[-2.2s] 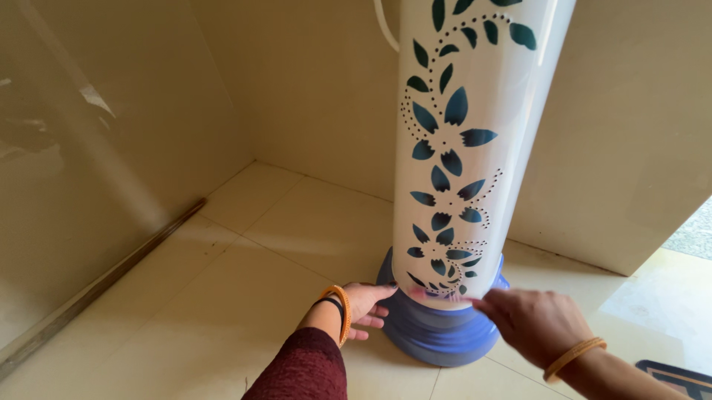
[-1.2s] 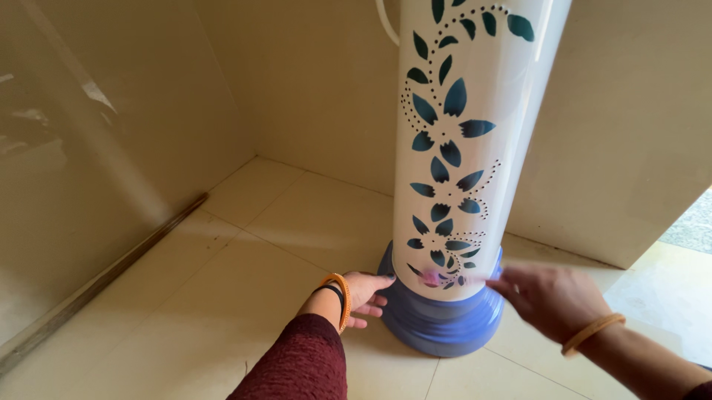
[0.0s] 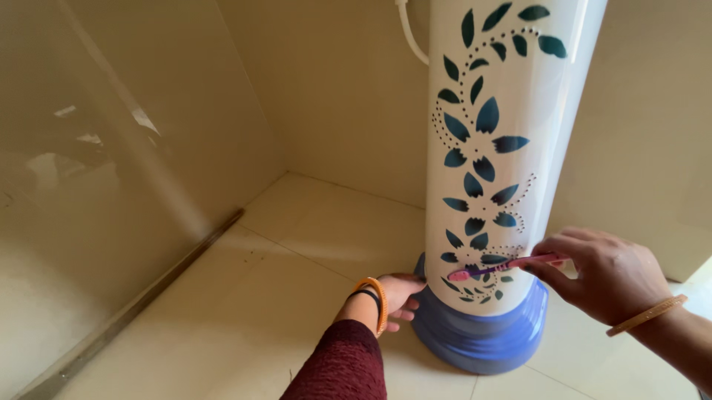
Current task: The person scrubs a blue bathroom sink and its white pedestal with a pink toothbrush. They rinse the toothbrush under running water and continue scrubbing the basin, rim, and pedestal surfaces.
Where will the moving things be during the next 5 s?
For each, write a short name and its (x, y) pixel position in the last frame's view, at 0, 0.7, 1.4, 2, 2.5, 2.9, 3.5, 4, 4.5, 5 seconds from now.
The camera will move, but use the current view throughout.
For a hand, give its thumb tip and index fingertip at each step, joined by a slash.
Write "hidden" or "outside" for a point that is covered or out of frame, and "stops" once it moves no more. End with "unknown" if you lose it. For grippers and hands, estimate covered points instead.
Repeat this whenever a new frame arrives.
pink and purple toothbrush: (506, 266) (520, 256) (497, 260) (489, 274) (467, 245) (479, 104) outside hidden hidden hidden
left hand: (423, 282)/(417, 284) (429, 241)/(428, 263) (425, 242)/(430, 264) (405, 243)/(422, 274) (397, 226)/(422, 256) (411, 130)/(430, 133) outside unknown
right hand: (522, 271)/(541, 265) (540, 268)/(559, 270) (519, 277)/(535, 283) (514, 289)/(542, 303) (504, 270)/(472, 237) (524, 133)/(493, 101) outside unknown

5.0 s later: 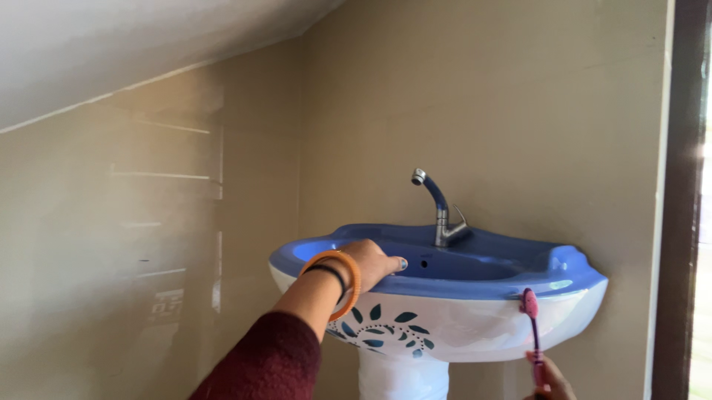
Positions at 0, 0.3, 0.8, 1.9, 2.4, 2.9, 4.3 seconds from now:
pink and purple toothbrush: (536, 350) (439, 382) (475, 366) (444, 228) (443, 227) (438, 229) (445, 220)
left hand: (401, 263)/(379, 280) (404, 255)/(387, 278) (395, 249)/(389, 282) (317, 257)/(330, 266) (335, 273)/(336, 278) (348, 270)/(364, 271) (328, 261)/(335, 257)
right hand: (496, 368)/(494, 352) (477, 373)/(480, 359) (480, 361)/(487, 348) (464, 258)/(470, 275) (461, 251)/(469, 271) (457, 259)/(469, 277) (457, 252)/(463, 279)

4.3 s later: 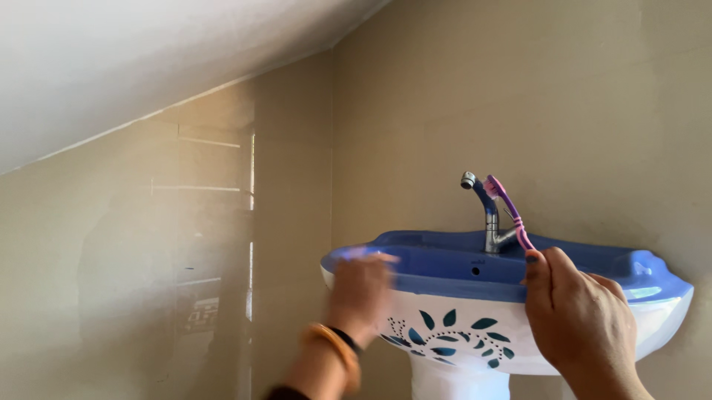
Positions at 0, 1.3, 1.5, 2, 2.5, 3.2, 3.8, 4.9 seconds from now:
pink and purple toothbrush: (517, 221) (507, 233) (509, 230) (501, 235) (404, 262) (396, 255) (397, 251) (458, 228)
left hand: (385, 266)/(390, 263) (440, 321)/(454, 277) (440, 321)/(456, 279) (388, 262)/(399, 270) (386, 292)/(358, 285) (340, 263)/(343, 262) (366, 269)/(369, 270) (394, 219)/(391, 238)
right hand: (536, 255)/(541, 285) (534, 265)/(542, 284) (532, 260)/(543, 283) (526, 256)/(539, 283) (414, 256)/(429, 264) (411, 255)/(428, 269) (414, 256)/(427, 269) (490, 241)/(496, 250)

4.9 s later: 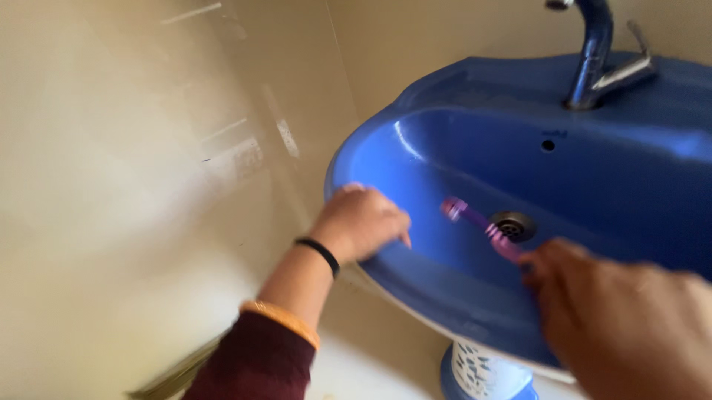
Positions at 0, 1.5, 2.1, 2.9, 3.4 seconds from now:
pink and purple toothbrush: (495, 234) (567, 264) (546, 280) (447, 321) (429, 317)
left hand: (405, 221)/(401, 241) (410, 229)/(398, 257) (397, 236)/(350, 200) (378, 225)/(346, 214) (381, 219)/(348, 208)
right hand: (542, 269)/(548, 271) (611, 284)/(599, 283) (582, 282)/(563, 290) (480, 325)/(462, 330) (472, 331)/(436, 316)

